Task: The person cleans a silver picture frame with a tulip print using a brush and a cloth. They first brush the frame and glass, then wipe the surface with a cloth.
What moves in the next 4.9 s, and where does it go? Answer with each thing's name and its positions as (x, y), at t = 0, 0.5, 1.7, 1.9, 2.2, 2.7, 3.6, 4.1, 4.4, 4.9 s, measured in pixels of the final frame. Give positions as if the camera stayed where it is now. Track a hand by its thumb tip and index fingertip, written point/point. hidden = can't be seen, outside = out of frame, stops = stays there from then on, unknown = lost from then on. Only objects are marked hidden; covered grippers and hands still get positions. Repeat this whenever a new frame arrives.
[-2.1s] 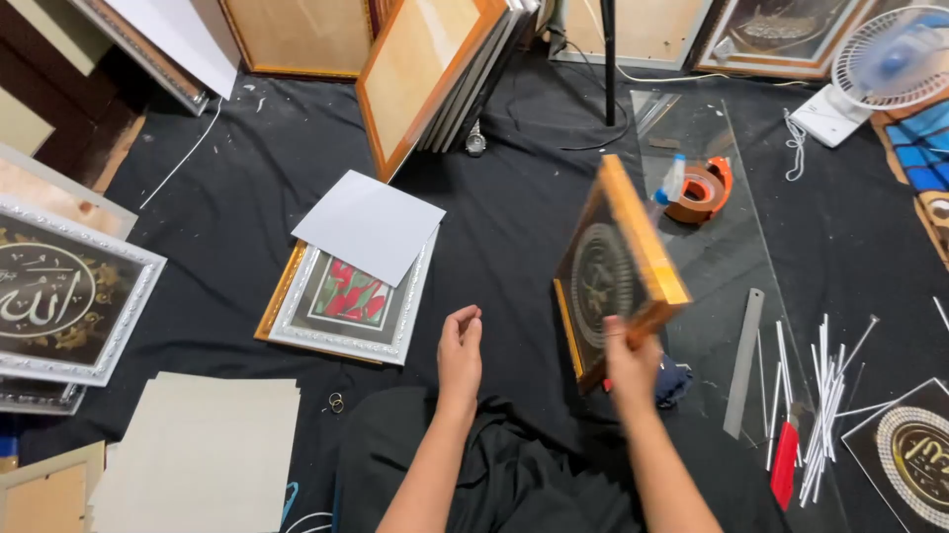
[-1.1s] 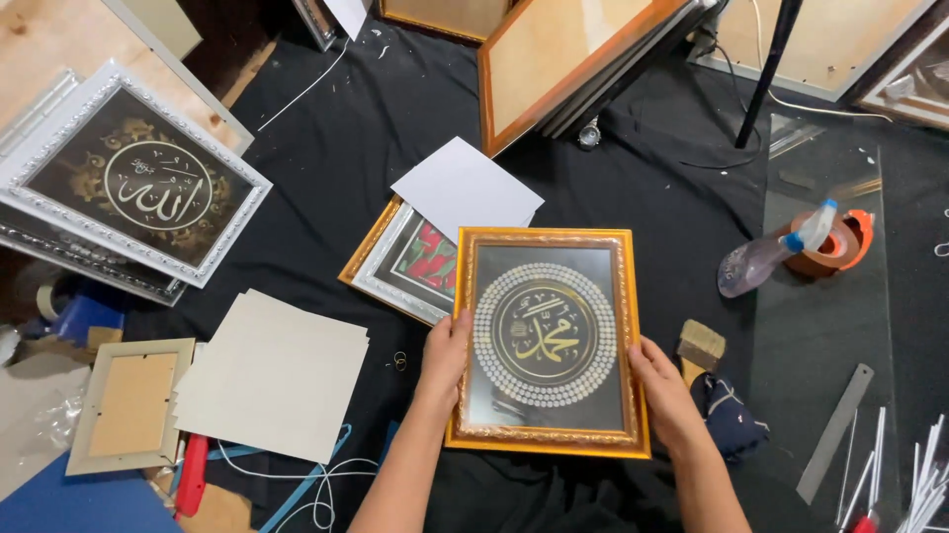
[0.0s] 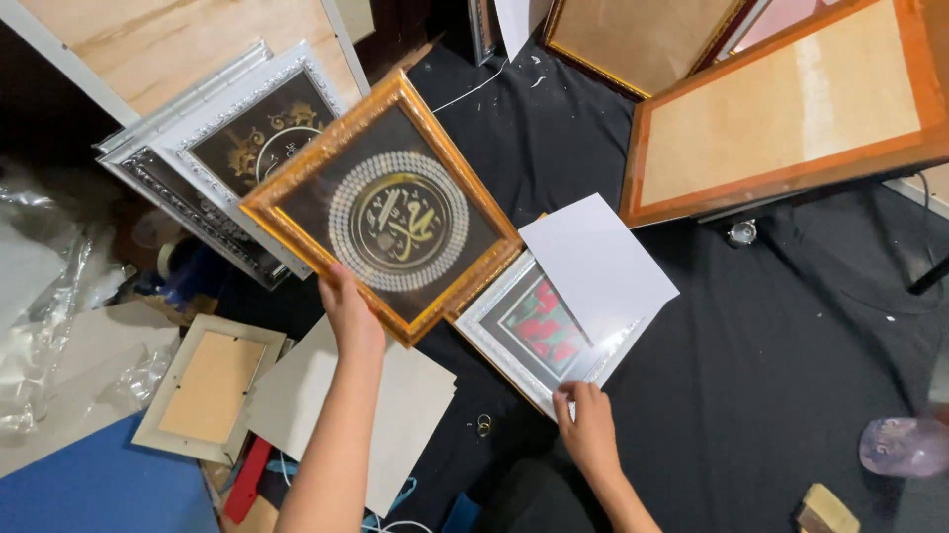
gold frame with round calligraphy print: (389, 210) (341, 134) (334, 129) stops
silver frame with tulip print: (546, 326) (546, 326) (546, 326) (546, 326) (560, 328) (550, 325) (727, 464) (706, 440) (694, 438) (693, 434)
left hand: (332, 265)/(331, 256) (306, 171)/(310, 172) (522, 400)/(480, 361) (535, 434)/(494, 373) (532, 429)/(478, 376) (526, 431)/(475, 371) (562, 402)/(530, 369) (604, 419)/(593, 409) (609, 429)/(596, 414) (625, 433)/(597, 417)
right hand: (557, 396)/(559, 393) (501, 443)/(509, 449) (528, 422)/(528, 435) (553, 421)/(543, 430) (560, 409)/(551, 415) (585, 373)/(599, 396) outside/(786, 520) (753, 514)/(761, 498) (732, 509)/(744, 504) (732, 515)/(752, 507)

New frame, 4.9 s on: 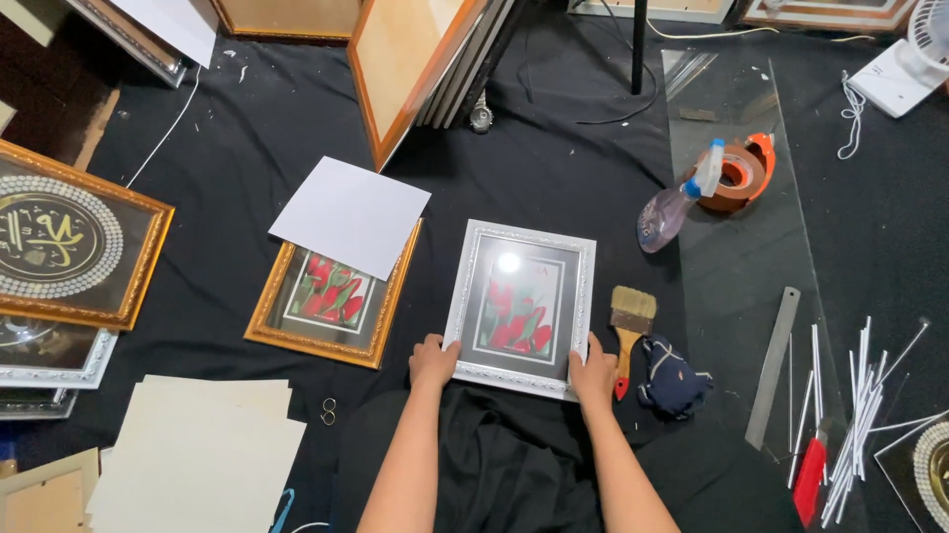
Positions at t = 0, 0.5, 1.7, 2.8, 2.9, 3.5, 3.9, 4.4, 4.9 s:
left hand: (458, 342)/(440, 342) (405, 292)/(384, 265) (398, 288)/(384, 266) (442, 324)/(429, 325) (408, 321)/(397, 323) (365, 335)/(359, 331) (368, 334)/(359, 333) (429, 328)/(406, 323) (501, 383)/(464, 337)
right hand: (574, 352)/(592, 335) (573, 352)/(591, 335) (576, 353)/(593, 338) (571, 365)/(586, 359) (570, 368)/(588, 359) (404, 299)/(405, 280) (399, 288)/(403, 271) (574, 376)/(581, 368) (564, 374)/(580, 358)

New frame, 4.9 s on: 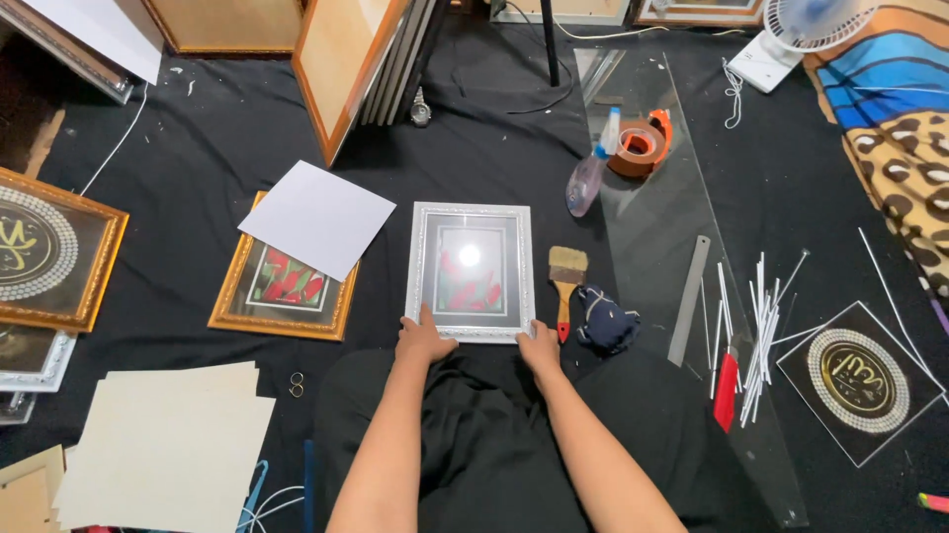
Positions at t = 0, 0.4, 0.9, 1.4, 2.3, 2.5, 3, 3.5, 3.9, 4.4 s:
paintbrush with red-tipped wooden handle: (566, 283) (566, 283) (566, 283) (566, 283) (574, 291) (570, 297) (437, 304) (437, 301) (534, 268) (541, 228)
left hand: (458, 342)/(422, 307) (447, 376)/(425, 334) (434, 348)/(391, 325) (436, 350)/(398, 305) (424, 351)/(384, 304) (429, 349)/(390, 308) (388, 320)/(376, 312) (396, 324)/(377, 317) (425, 351)/(386, 298) (438, 357)/(391, 297)
right hand: (518, 336)/(533, 323) (533, 310)/(534, 301) (554, 316)/(567, 309) (560, 304)/(569, 297) (578, 280)/(585, 276) (567, 292)/(574, 291) (432, 295)/(441, 293) (439, 291)/(446, 295) (534, 258)/(538, 260) (540, 229)/(541, 230)

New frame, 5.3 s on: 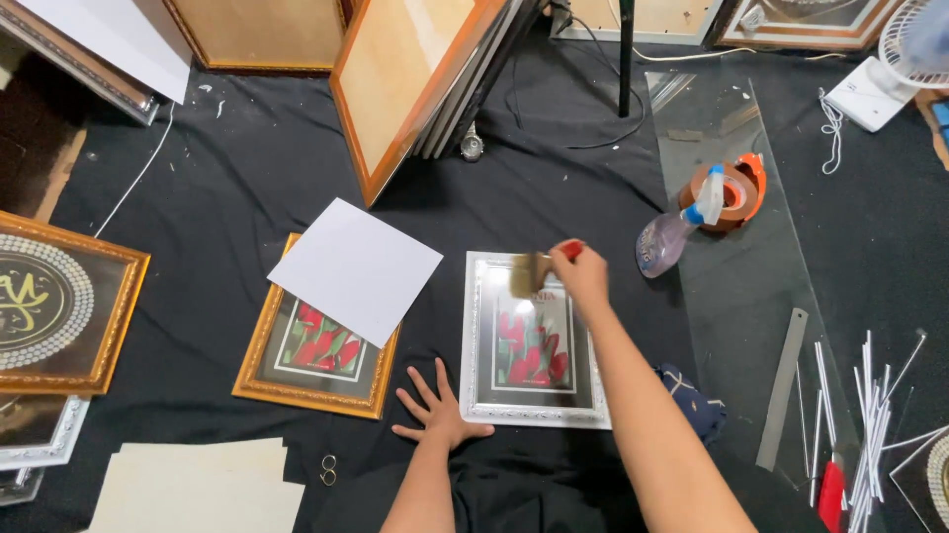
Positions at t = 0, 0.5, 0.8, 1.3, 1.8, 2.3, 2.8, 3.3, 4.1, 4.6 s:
paintbrush with red-tipped wooden handle: (541, 266) (525, 258) (568, 251) (627, 257) (570, 273) (534, 321) (528, 366) (504, 398) (684, 365) (612, 265)
right hand: (557, 254)/(553, 256) (542, 242)/(538, 249) (573, 238)/(577, 242) (630, 248)/(631, 251) (588, 258)/(594, 268) (551, 313)/(557, 319) (541, 354)/(547, 356) (514, 392)/(516, 387) (685, 385)/(687, 373) (628, 260)/(639, 264)

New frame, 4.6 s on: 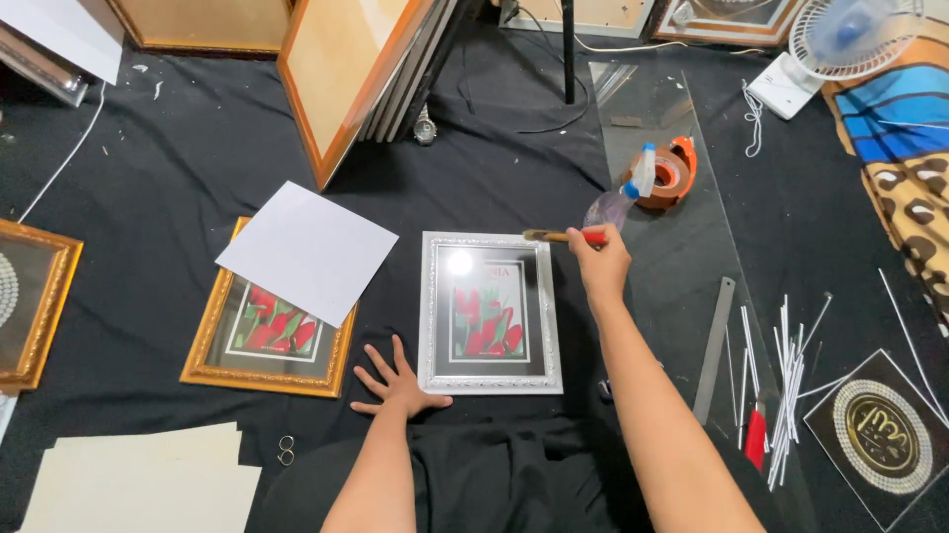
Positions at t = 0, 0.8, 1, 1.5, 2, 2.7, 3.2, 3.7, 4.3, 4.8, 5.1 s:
paintbrush with red-tipped wooden handle: (558, 237) (534, 302) (522, 228) (495, 352) (461, 300) (437, 213) (446, 391) (442, 221) (445, 279) (459, 321) (574, 334)
left hand: (448, 402)/(391, 338) (449, 403)/(391, 339) (450, 401)/(391, 339) (449, 404)/(392, 339) (450, 404)/(394, 340) (449, 402)/(390, 341) (398, 404)/(393, 340) (448, 403)/(389, 342) stops
right hand: (571, 231)/(582, 235) (534, 272)/(546, 276) (522, 229)/(537, 232) (492, 328)/(503, 331) (463, 304)/(476, 299) (442, 214)/(454, 221) (442, 365)/(453, 366) (458, 206)/(458, 213) (464, 264)/(459, 268) (473, 309)/(476, 309) (585, 324)/(588, 324)

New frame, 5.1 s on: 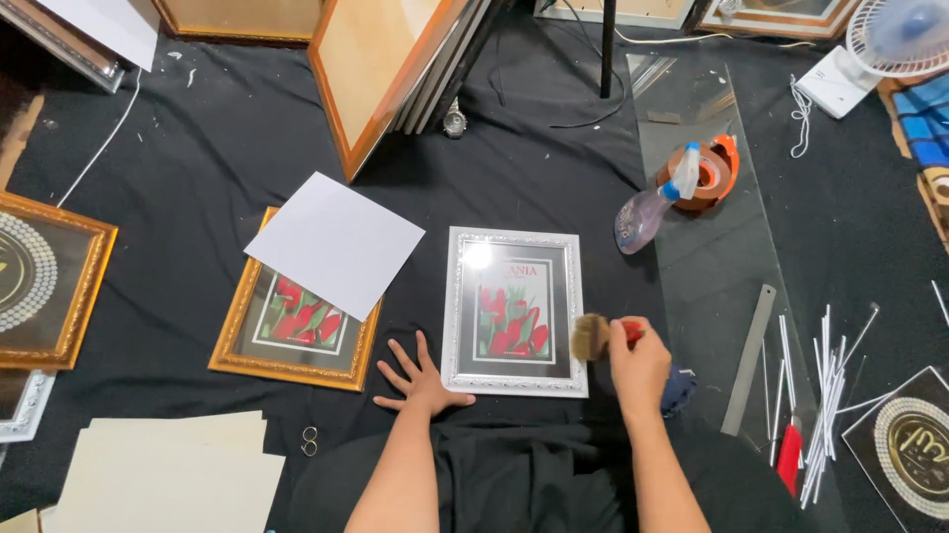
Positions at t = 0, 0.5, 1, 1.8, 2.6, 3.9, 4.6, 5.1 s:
paintbrush with red-tipped wooden handle: (603, 336) (568, 375) (595, 369) (552, 376) (472, 206) (471, 258) (513, 377) (538, 259)
right hand: (616, 326)/(619, 326) (586, 354)/(592, 356) (614, 354)/(616, 356) (548, 374)/(552, 369) (463, 197)/(472, 199) (471, 237)/(475, 235) (525, 389)/(523, 384) (539, 254)/(542, 247)

